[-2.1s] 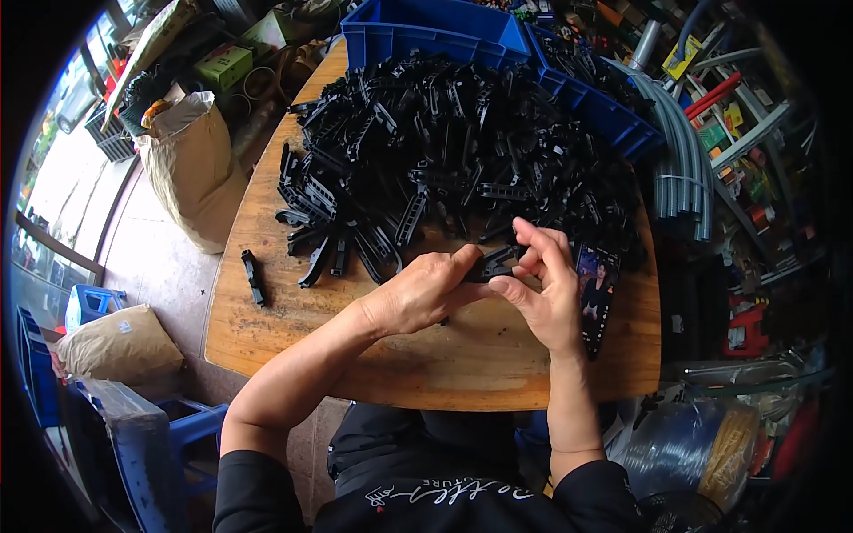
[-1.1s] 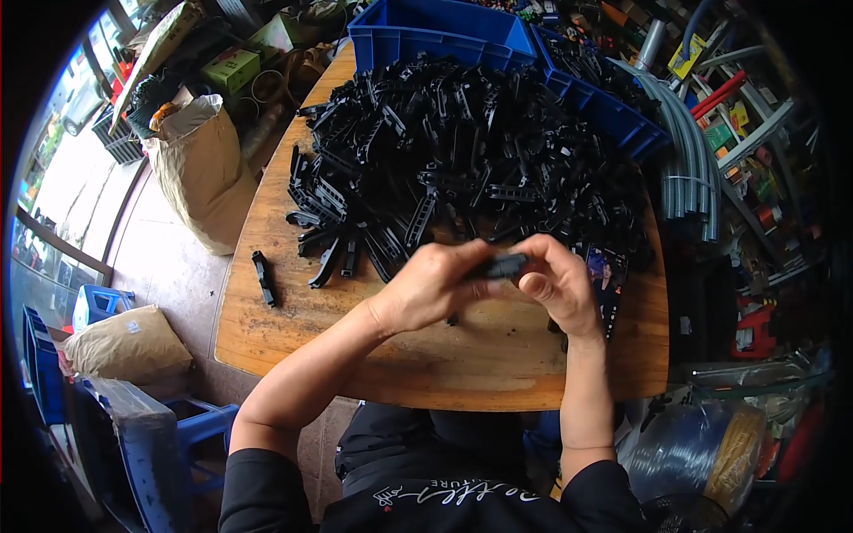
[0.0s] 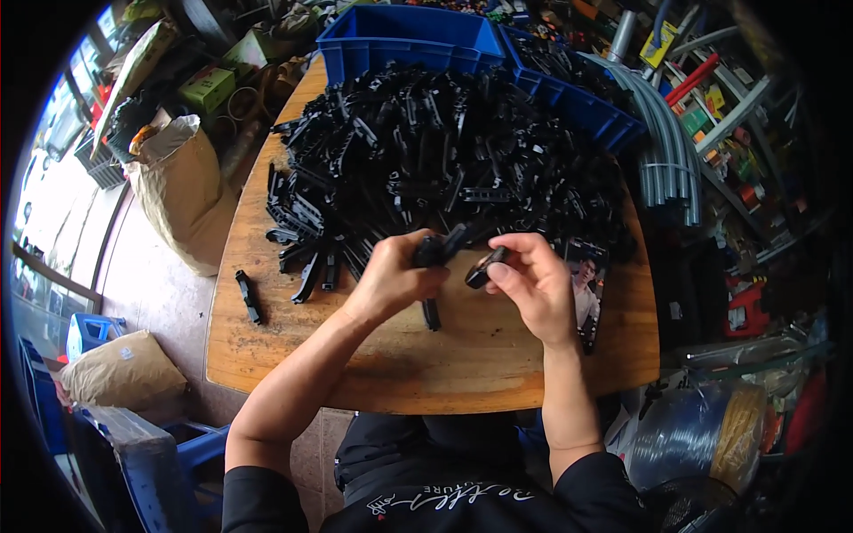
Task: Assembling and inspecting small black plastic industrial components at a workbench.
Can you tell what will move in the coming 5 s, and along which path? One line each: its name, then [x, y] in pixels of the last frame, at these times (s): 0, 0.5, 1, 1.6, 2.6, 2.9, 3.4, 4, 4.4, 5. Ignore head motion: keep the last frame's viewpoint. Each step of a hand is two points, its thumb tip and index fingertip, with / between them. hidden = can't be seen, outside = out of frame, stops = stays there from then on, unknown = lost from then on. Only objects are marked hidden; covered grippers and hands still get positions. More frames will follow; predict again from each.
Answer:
bunch of black plastic lever assemblies: [440, 248] [460, 268] [471, 275] [475, 283] [447, 271] [454, 276] [447, 248] [453, 281] [421, 237] [420, 234]
left hand: [448, 273]/[447, 255] [475, 291]/[464, 261] [484, 298]/[467, 277] [487, 306]/[468, 282] [467, 293]/[451, 269] [469, 302]/[462, 267] [455, 272]/[446, 248] [438, 291]/[452, 261] [442, 260]/[433, 251] [438, 258]/[438, 247]
right hand: [493, 268]/[494, 245] [492, 273]/[491, 258] [490, 281]/[491, 242] [488, 286]/[497, 255] [455, 290]/[464, 254] [464, 294]/[474, 261] [482, 230]/[483, 215] [456, 288]/[474, 265] [528, 259]/[530, 244] [503, 261]/[502, 238]

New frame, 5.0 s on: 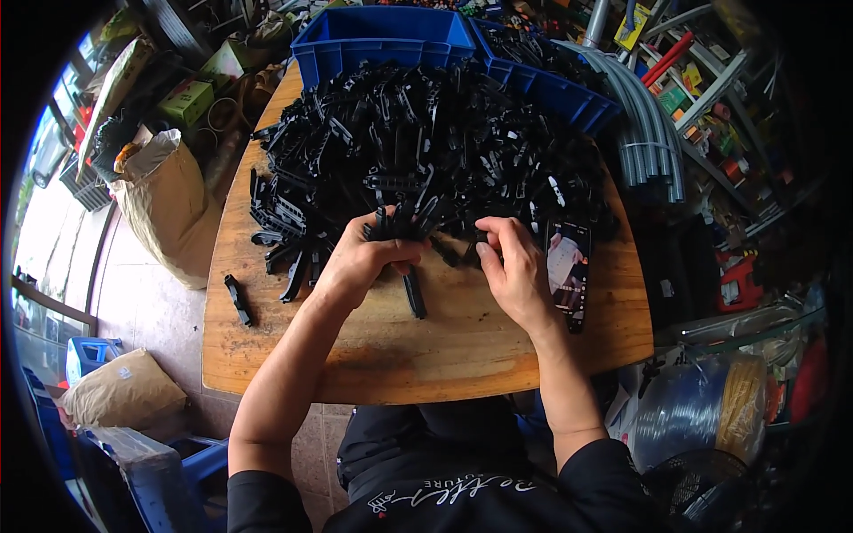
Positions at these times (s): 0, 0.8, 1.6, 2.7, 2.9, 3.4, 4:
bunch of black plastic lever assemblies: [401, 225] [429, 241] [442, 249] [457, 265] [451, 259] [463, 249] [445, 250]
small black plastic clip: [448, 252] [472, 249] [478, 252] hidden hidden hidden hidden
left hand: [420, 247]/[420, 237] [445, 264]/[445, 256] [445, 277]/[445, 260] [474, 288]/[452, 268] [474, 281]/[450, 266] [472, 269]/[465, 255] [416, 238]/[460, 231]
right hand: [486, 247]/[483, 224] [458, 258]/[464, 246] [475, 262]/[485, 239] [477, 270]/[484, 246] [476, 263]/[480, 242] [490, 255]/[491, 238] [434, 284]/[446, 216]

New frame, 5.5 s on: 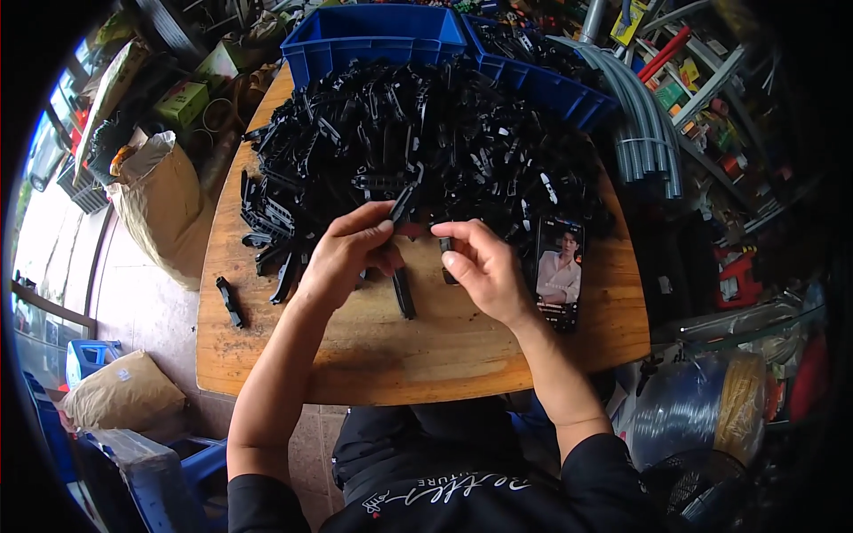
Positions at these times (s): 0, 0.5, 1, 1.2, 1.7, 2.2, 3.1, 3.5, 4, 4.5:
bunch of black plastic lever assemblies: [401, 208] [429, 254] [436, 252] [438, 250] [449, 257] [453, 263] [419, 240] [397, 225] [428, 251] [432, 254]
left hand: [386, 221]/[402, 204] [411, 274]/[429, 255] [448, 277]/[427, 250] [442, 276]/[418, 255] [449, 281]/[428, 264] [447, 288]/[433, 268] [434, 261]/[433, 243] [414, 251]/[415, 243] [445, 273]/[430, 266] [449, 281]/[427, 257]
right hand: [447, 259]/[441, 233] [455, 254]/[455, 237] [452, 264]/[457, 251] [454, 261]/[458, 250] [453, 270]/[456, 238] [450, 279]/[463, 244] [461, 247]/[454, 230] [464, 252]/[454, 237] [457, 260]/[462, 237] [455, 263]/[462, 242]

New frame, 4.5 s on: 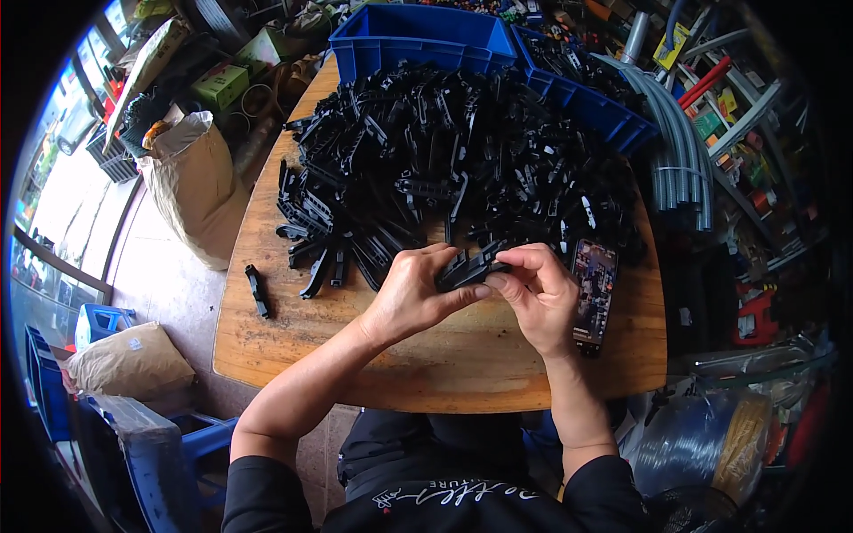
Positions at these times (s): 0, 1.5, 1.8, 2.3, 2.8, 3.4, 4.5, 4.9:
bunch of black plastic lever assemblies: [469, 268] [454, 254] [430, 224] [442, 237] [455, 248] [474, 266] [476, 277] [482, 283]
small black plastic clip: hidden [511, 289] [502, 264] [492, 263] [488, 277] [502, 275] hidden hidden
left hand: [483, 297]/[463, 270] [449, 264]/[448, 248] [454, 257]/[452, 241] [464, 267]/[456, 264] [464, 273]/[456, 271] [483, 293]/[471, 266] [488, 301]/[471, 290] [493, 320]/[483, 240]
right hand: [492, 280]/[500, 260] [506, 273]/[501, 233] [513, 275]/[509, 259] [507, 277]/[503, 254] [495, 289]/[499, 269] [493, 286]/[506, 260] [498, 285]/[510, 276] [462, 317]/[490, 252]

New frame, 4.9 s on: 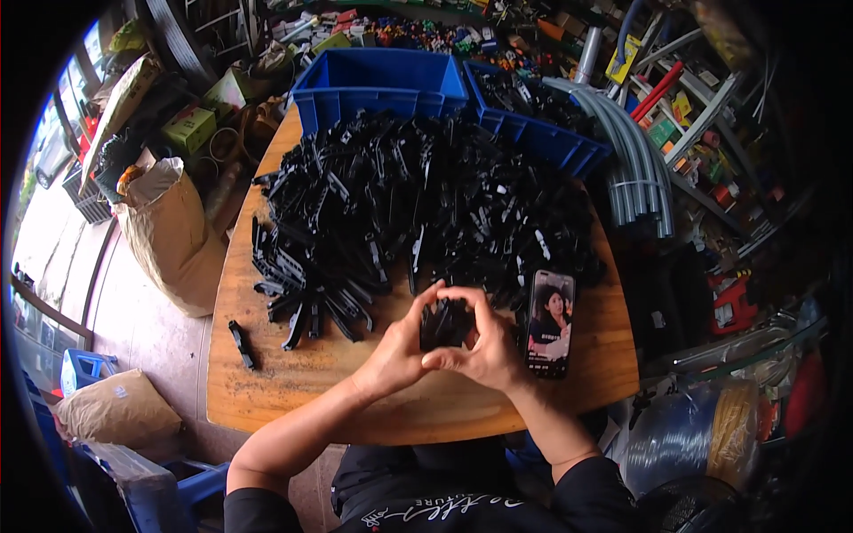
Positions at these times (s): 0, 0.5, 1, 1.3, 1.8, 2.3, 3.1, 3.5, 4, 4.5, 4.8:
bunch of black plastic lever assemblies: [446, 324] [564, 123] hidden hidden hidden hidden hidden hidden hidden hidden hidden
bunch of black plastic lever assemblies: hidden hidden hidden hidden [387, 253] [451, 287] [461, 302] [462, 318] [422, 283] [417, 293] [401, 268]
small black plastic clip: hidden [457, 296] [457, 296] [457, 296] [453, 314] [463, 299] hidden hidden hidden hidden hidden
left hand: [460, 355]/[445, 283] [432, 341]/[427, 286] [385, 292]/[395, 263] [381, 265]/[381, 233] [381, 254]/[379, 218] [438, 285]/[451, 288] [466, 324]/[449, 314] [467, 333]/[442, 334] [419, 299]/[417, 281] [411, 298]/[427, 259] [416, 281]/[413, 278]
right hand: [431, 357]/[451, 296] [558, 102]/[563, 110] [581, 115]/[578, 112] [536, 294]/[526, 273] [463, 318]/[461, 311] [466, 310]/[467, 294] [470, 311]/[473, 280] [477, 322]/[481, 304] [453, 258]/[455, 253] [446, 287]/[437, 271] [472, 289]/[468, 275]

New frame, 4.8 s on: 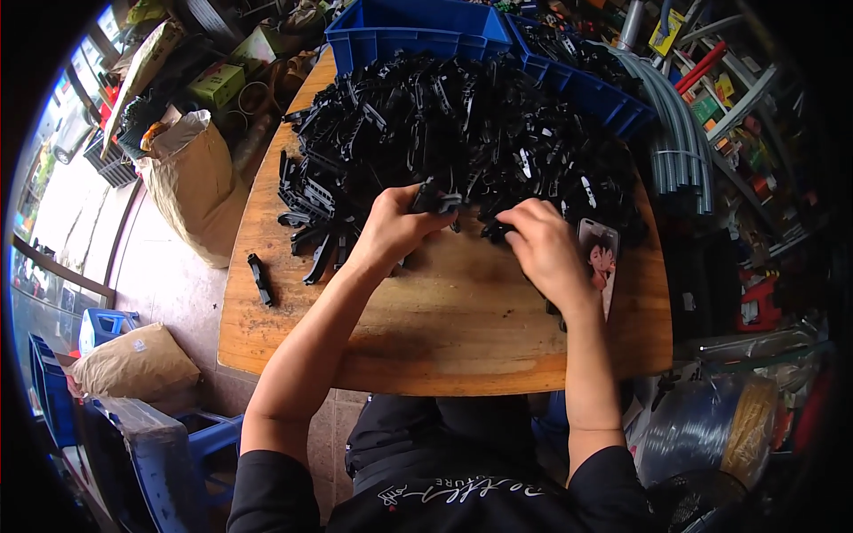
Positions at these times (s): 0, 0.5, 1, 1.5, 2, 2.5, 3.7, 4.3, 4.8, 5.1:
bunch of black plastic lever assemblies: [436, 201] [438, 198] [448, 210] [469, 240] [478, 243] [482, 251] [486, 263] [397, 180] [451, 214] [430, 199]
small black plastic clip: [494, 232] [499, 243] [500, 255] [502, 243] [503, 244] hidden hidden hidden hidden hidden
left hand: [452, 215]/[449, 213] [457, 219]/[449, 222] [459, 232]/[454, 232] [477, 259]/[469, 237] [483, 263]/[476, 238] [495, 272]/[479, 246] [483, 277]/[481, 248] [430, 200]/[426, 174] [448, 231]/[447, 208] [451, 216]/[448, 206]
right hand: [511, 230]/[507, 215] [506, 257]/[503, 234] [517, 265]/[513, 250] [505, 254]/[505, 239] [509, 254]/[511, 235] [505, 259]/[507, 236] [494, 275]/[505, 236] [470, 222]/[480, 203] [501, 224]/[495, 217] [504, 252]/[505, 240]

